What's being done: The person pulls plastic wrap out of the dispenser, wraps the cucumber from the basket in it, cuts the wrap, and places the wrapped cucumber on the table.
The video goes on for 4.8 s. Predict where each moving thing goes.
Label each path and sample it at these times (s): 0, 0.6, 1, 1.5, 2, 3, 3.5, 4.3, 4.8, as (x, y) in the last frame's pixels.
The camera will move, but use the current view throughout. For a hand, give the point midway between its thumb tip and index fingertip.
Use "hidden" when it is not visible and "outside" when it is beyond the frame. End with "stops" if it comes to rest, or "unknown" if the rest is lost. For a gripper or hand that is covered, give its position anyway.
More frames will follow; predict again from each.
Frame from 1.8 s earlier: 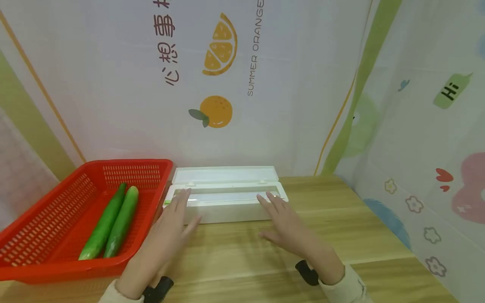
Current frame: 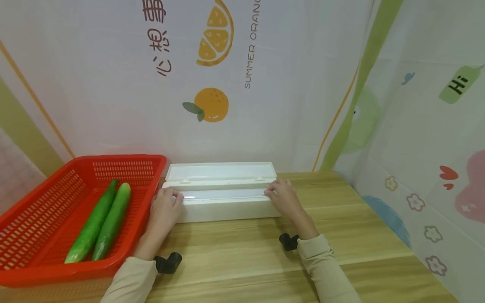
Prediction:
clear plastic wrap sheet: (225, 196) (226, 196) (226, 196) (226, 195) (227, 193) (228, 187) (230, 186) (230, 184) (229, 182)
left hand: (175, 196) (178, 199) (178, 196) (179, 192) (179, 190) (178, 181) (180, 177) (177, 177) (174, 172)
right hand: (262, 194) (263, 191) (263, 191) (263, 189) (265, 187) (269, 177) (270, 174) (272, 177) (273, 171)

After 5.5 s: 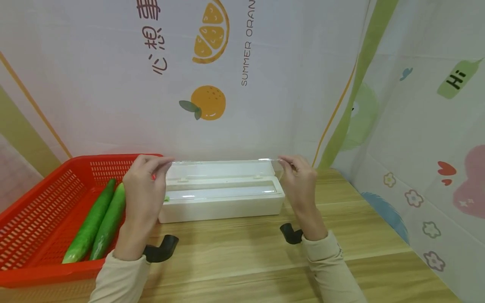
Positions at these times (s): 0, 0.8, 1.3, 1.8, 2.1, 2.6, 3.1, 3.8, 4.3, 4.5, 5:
clear plastic wrap sheet: (224, 175) (224, 173) (225, 171) (224, 173) (224, 175) (224, 189) (227, 227) (222, 249) stops
left hand: (166, 162) (159, 152) (154, 150) (158, 151) (154, 154) (150, 176) unknown
right hand: (276, 159) (283, 153) (286, 151) (289, 152) (293, 157) (300, 182) (298, 239) (284, 278) (281, 283) stops

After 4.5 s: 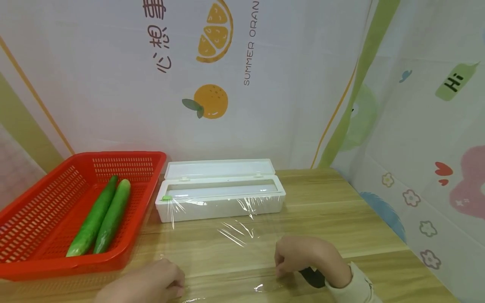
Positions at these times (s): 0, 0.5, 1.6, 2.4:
left hand: (173, 301) outside (169, 257) (128, 199)
right hand: (278, 278) (280, 278) (253, 253) (148, 251)

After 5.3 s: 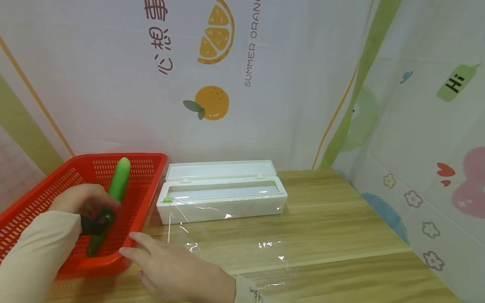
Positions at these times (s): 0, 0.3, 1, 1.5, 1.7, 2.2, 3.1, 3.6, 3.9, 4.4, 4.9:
green cucumber: hidden (114, 176) (162, 186) (175, 195) (185, 192) (212, 198) (226, 249) (227, 256) stops
right hand: (124, 266) (125, 266) (197, 170) (204, 184) (212, 185) (242, 199) (258, 247) (257, 256) (257, 258) (258, 254) (260, 285)

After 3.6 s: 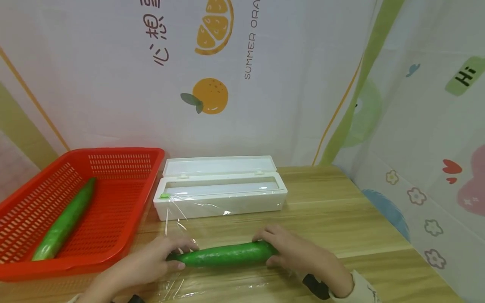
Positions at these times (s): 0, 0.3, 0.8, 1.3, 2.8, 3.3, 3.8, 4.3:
left hand: (189, 261) (190, 263) (188, 263) (191, 261) (200, 264) (198, 262) (191, 258) (181, 253)
right hand: (257, 254) (256, 256) (257, 252) (259, 284) (258, 265) (255, 262) (264, 244) (265, 238)

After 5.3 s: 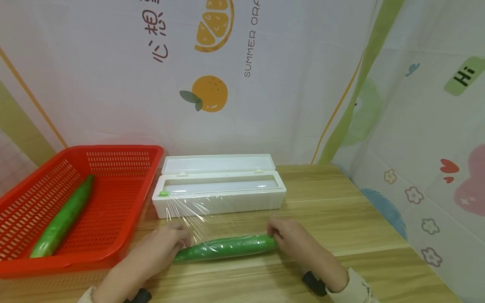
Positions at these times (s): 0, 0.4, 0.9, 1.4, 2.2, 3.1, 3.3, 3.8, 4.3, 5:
clear plastic wrap sheet: (222, 225) (223, 225) (223, 224) (223, 223) (222, 221) (222, 217) (222, 216) (221, 213) stops
green cucumber: (227, 247) (228, 248) (228, 248) (227, 246) (225, 241) (225, 234) (225, 232) (223, 228) (223, 225) (221, 223)
left hand: (181, 248) (182, 251) (185, 259) (186, 255) (184, 253) (180, 243) (180, 241) (180, 237) (178, 230) (177, 224)
right hand: (267, 234) (267, 236) (267, 234) (264, 243) (261, 240) (257, 234) (256, 231) (256, 223) (253, 218) (255, 213)

